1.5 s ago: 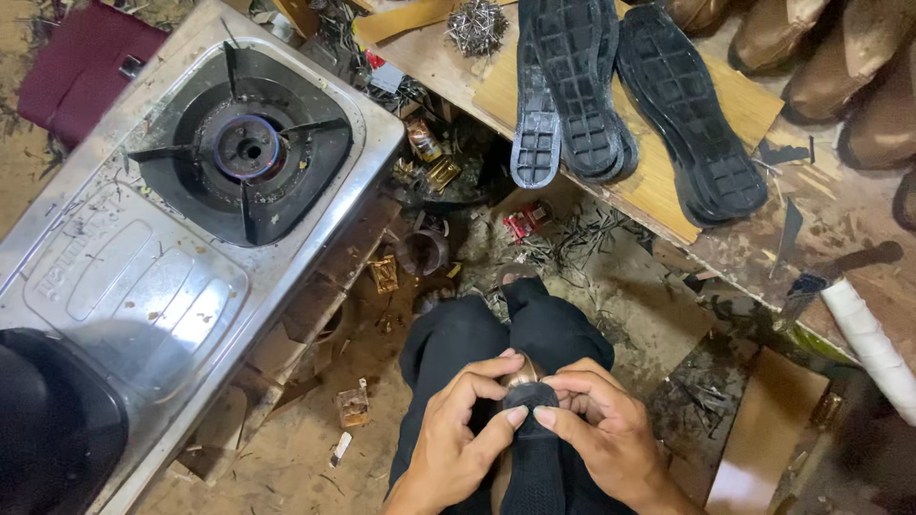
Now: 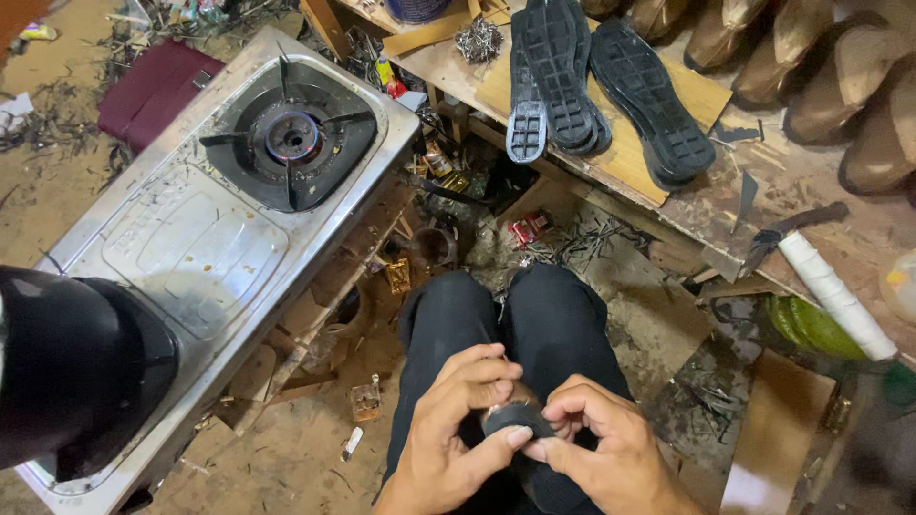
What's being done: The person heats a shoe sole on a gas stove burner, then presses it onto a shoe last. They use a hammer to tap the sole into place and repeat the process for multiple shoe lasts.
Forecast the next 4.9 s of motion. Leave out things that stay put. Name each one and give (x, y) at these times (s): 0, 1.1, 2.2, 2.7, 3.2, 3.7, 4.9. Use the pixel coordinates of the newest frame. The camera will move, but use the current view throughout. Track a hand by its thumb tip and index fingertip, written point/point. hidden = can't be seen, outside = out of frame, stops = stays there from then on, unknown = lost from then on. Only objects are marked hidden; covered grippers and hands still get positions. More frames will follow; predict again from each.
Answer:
bronze shoe on last with black sole: (515, 436) (476, 453) (477, 456) (526, 406) (550, 392) (565, 391) (587, 383)
left hand: (516, 436)/(502, 396) (479, 463)/(475, 435) (470, 477)/(446, 448) (501, 442)/(505, 382) (586, 408)/(579, 356) (592, 417)/(592, 367) (584, 430)/(551, 362)
right hand: (532, 453)/(548, 425) (498, 476)/(521, 453) (518, 468)/(544, 456) (574, 419)/(580, 380) (600, 410)/(610, 398) (629, 422)/(618, 381) (648, 426)/(668, 371)

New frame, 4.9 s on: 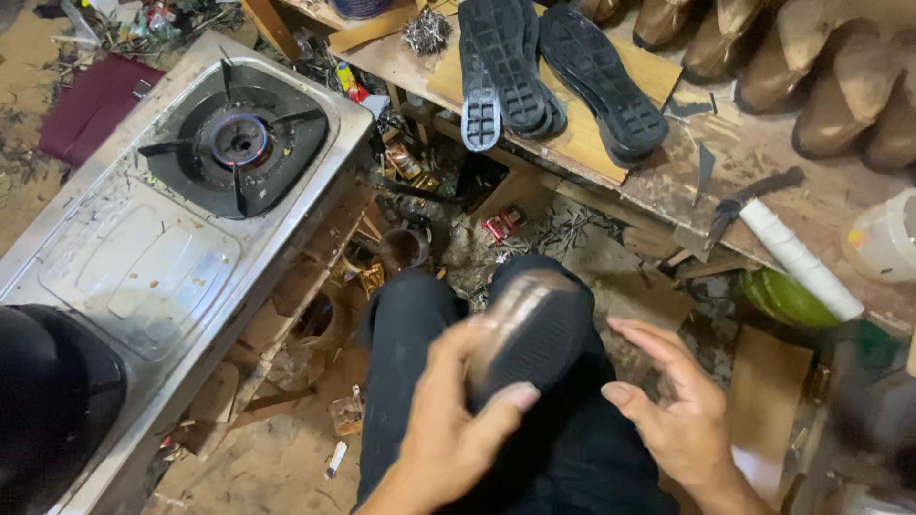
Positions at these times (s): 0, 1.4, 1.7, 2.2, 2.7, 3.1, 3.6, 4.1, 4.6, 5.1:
bronze shoe on last with black sole: (522, 343) (471, 354) (478, 355) (470, 454) (483, 432) (472, 384) (431, 296) (435, 293) (498, 439) outside
hammer with white wrapped handle: (790, 250) (790, 250) (790, 250) (790, 250) (688, 386) (606, 454) (571, 340) (570, 343) (644, 472) outside
left hand: (522, 395)/(484, 326) (447, 400)/(433, 345) (451, 404)/(439, 346) (419, 349)/(446, 340) (450, 315)/(469, 303) (450, 280)/(466, 272) (428, 226)/(431, 225) (466, 260)/(444, 217) (521, 441)/(508, 366) outside/(557, 498)
right hand: (593, 385)/(610, 324) (514, 387)/(504, 335) (529, 391)/(519, 346) (643, 317)/(655, 294) (674, 343)/(677, 295) (541, 408)/(538, 387) (482, 262)/(483, 265) (499, 263)/(489, 265) (577, 470)/(565, 430) outside

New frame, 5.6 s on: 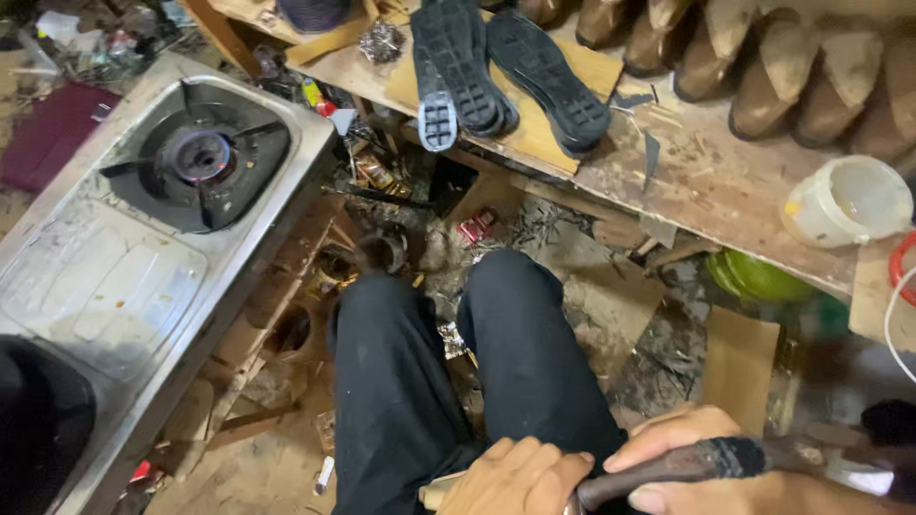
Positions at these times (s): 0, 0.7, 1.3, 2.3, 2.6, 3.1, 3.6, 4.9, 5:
bronze shoe on last with black sole: (494, 496) (562, 413) (457, 374) (426, 299) (440, 301) (441, 277) (429, 237) (434, 420) (429, 419)
hammer with white wrapped handle: (694, 472) (712, 437) (563, 502) (502, 308) (555, 316) (544, 287) (527, 232) (605, 429) (587, 438)
left hand: (567, 484)/(568, 450) (566, 460)/(579, 417) (442, 385)/(494, 383) (423, 315)/(449, 310) (418, 299)/(413, 262) (440, 230)/(442, 232) (434, 207)/(432, 206) (437, 436)/(428, 408) (434, 427)/(429, 403)
right hand: (664, 510)/(630, 477) (642, 441)/(637, 387) (549, 508)/(542, 469) (478, 272)/(481, 273) (508, 297)/(499, 296) (506, 263)/(502, 260) (488, 218)/(485, 232) (563, 443)/(527, 419) (562, 438)/(532, 424)

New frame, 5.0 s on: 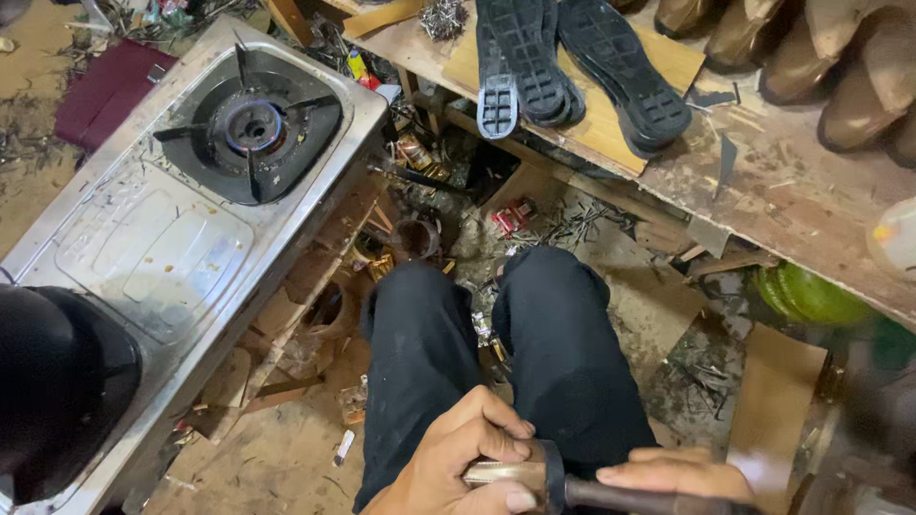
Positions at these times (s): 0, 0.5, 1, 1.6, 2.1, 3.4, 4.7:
bronze shoe on last with black sole: (515, 479) (520, 469) (527, 442) (494, 381) (495, 346) (514, 322) (526, 311)
hammer with white wrapped handle: (666, 502) (675, 481) (634, 493) (647, 464) (624, 392) (607, 415) (637, 380)
left hand: (522, 492)/(513, 459) (521, 469)/(512, 448) (432, 481)/(452, 475) (486, 397)/(527, 395) (492, 362)/(504, 346) (452, 313)/(443, 292) (492, 318)/(449, 286)
right hand: (643, 503)/(608, 480) (615, 476)/(597, 418) outside/(586, 445) (599, 450)/(588, 427) (582, 394)/(577, 393) (587, 414)/(586, 387) (625, 397)/(626, 362)

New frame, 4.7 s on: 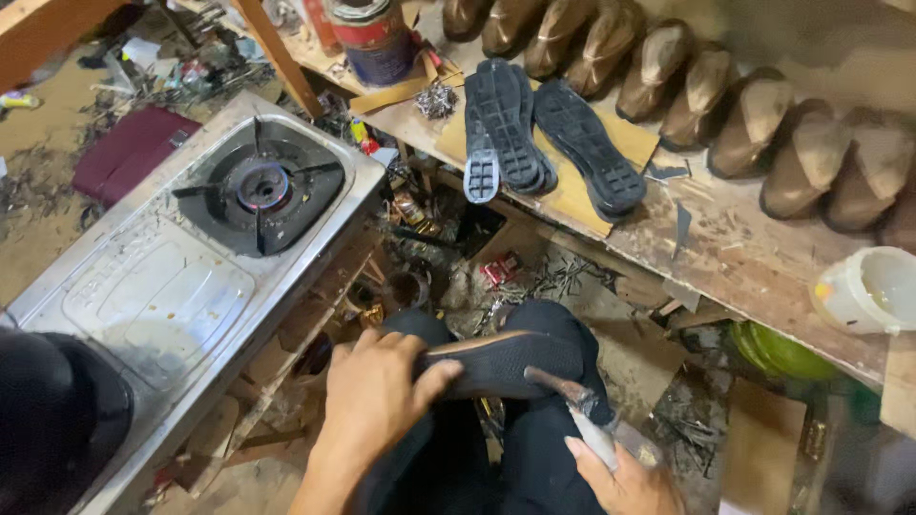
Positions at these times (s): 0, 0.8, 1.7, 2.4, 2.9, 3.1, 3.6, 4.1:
bronze shoe on last with black sole: (494, 365) (507, 351) (514, 355) (529, 359) (565, 403) (534, 427) (539, 441) (551, 453)
hammer with white wrapped handle: (594, 429) (728, 474) (614, 418) (747, 286) (763, 290) stops
left hand: (464, 371)/(427, 342) (497, 397)/(464, 343) (506, 400)/(473, 344) (508, 418)/(475, 351) (533, 440)/(537, 366) (498, 409)/(492, 345) (503, 432)/(501, 393) (482, 362)/(484, 338)
right hand: (587, 446)/(588, 414) (693, 488)/(665, 449) (620, 443)/(627, 428) (734, 315)/(762, 288) (568, 424)/(570, 380) (567, 435)/(565, 388) (564, 468)/(584, 412) (621, 480)/(582, 442)

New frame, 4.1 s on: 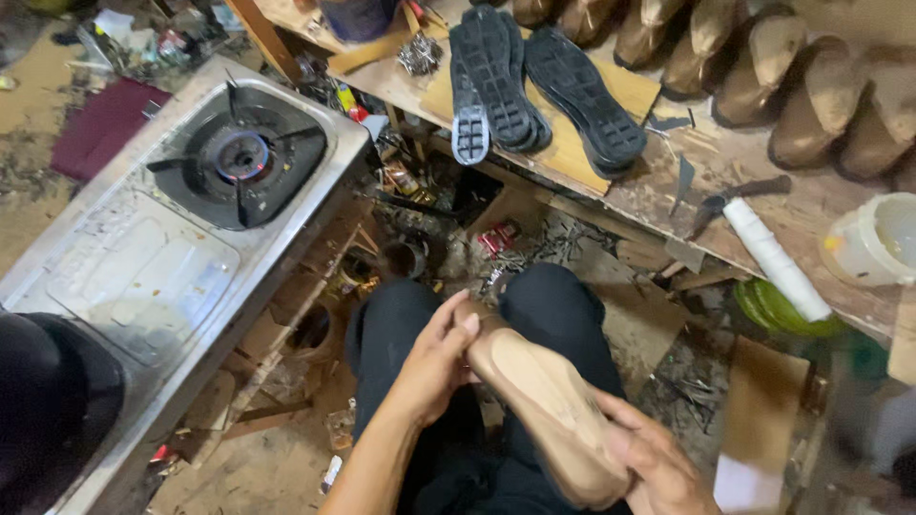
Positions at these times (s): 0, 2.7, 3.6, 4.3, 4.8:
bronze shoe on last with black sole: (544, 408) outside outside outside hidden
bronze shoe on last without sole: hidden hidden outside (471, 314) (299, 93)
left hand: (471, 319)/(475, 296) (431, 247)/(413, 233) (426, 275)/(411, 248) (403, 283)/(412, 246) (290, 251)/(279, 247)

